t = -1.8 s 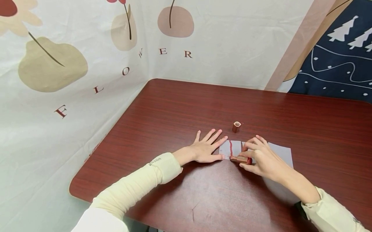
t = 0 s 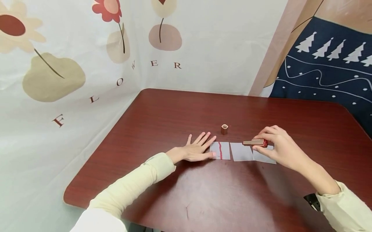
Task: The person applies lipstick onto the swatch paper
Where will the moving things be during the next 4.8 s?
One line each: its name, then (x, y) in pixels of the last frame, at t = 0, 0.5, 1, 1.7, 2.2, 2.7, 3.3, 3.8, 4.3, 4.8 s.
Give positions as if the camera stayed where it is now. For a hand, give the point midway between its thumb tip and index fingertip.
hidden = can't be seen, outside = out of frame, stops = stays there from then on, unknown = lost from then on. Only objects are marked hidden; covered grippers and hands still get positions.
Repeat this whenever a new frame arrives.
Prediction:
rose-gold lipstick tube: (255, 143) (255, 140) (251, 141) (248, 140) (248, 141) stops
left hand: (211, 145) (230, 149) stops
right hand: (249, 147) (249, 143) (245, 143) (242, 142) stops

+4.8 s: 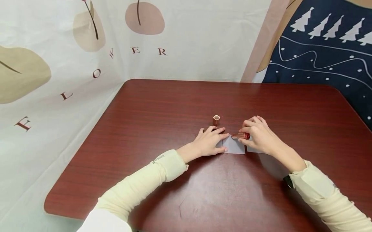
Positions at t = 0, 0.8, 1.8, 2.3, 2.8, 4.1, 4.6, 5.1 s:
right hand: (235, 138) (235, 139) (235, 141) (235, 142) (235, 142) (236, 143) stops

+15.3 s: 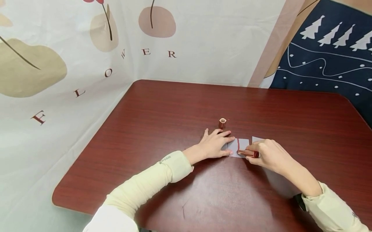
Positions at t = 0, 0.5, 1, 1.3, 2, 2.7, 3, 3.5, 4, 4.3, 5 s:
rose-gold lipstick tube: (248, 153) (249, 154) (248, 155) (249, 155) (249, 157) (248, 159) (249, 160) (281, 146) (284, 141) (280, 138) (275, 138)
right hand: (244, 157) (244, 158) (245, 159) (245, 159) (244, 162) (246, 163) (244, 164) (275, 147) (275, 142) (271, 141) (266, 139)

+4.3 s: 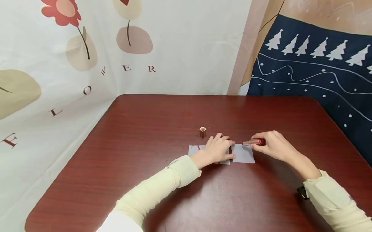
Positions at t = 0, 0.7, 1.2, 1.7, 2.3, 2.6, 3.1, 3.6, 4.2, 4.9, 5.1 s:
rose-gold lipstick tube: (255, 142) (250, 141) (249, 143) (249, 144) (249, 145) (249, 146) (249, 147) stops
right hand: (246, 145) (242, 143) (242, 143) (243, 145) (243, 146) (243, 147) (243, 149) stops

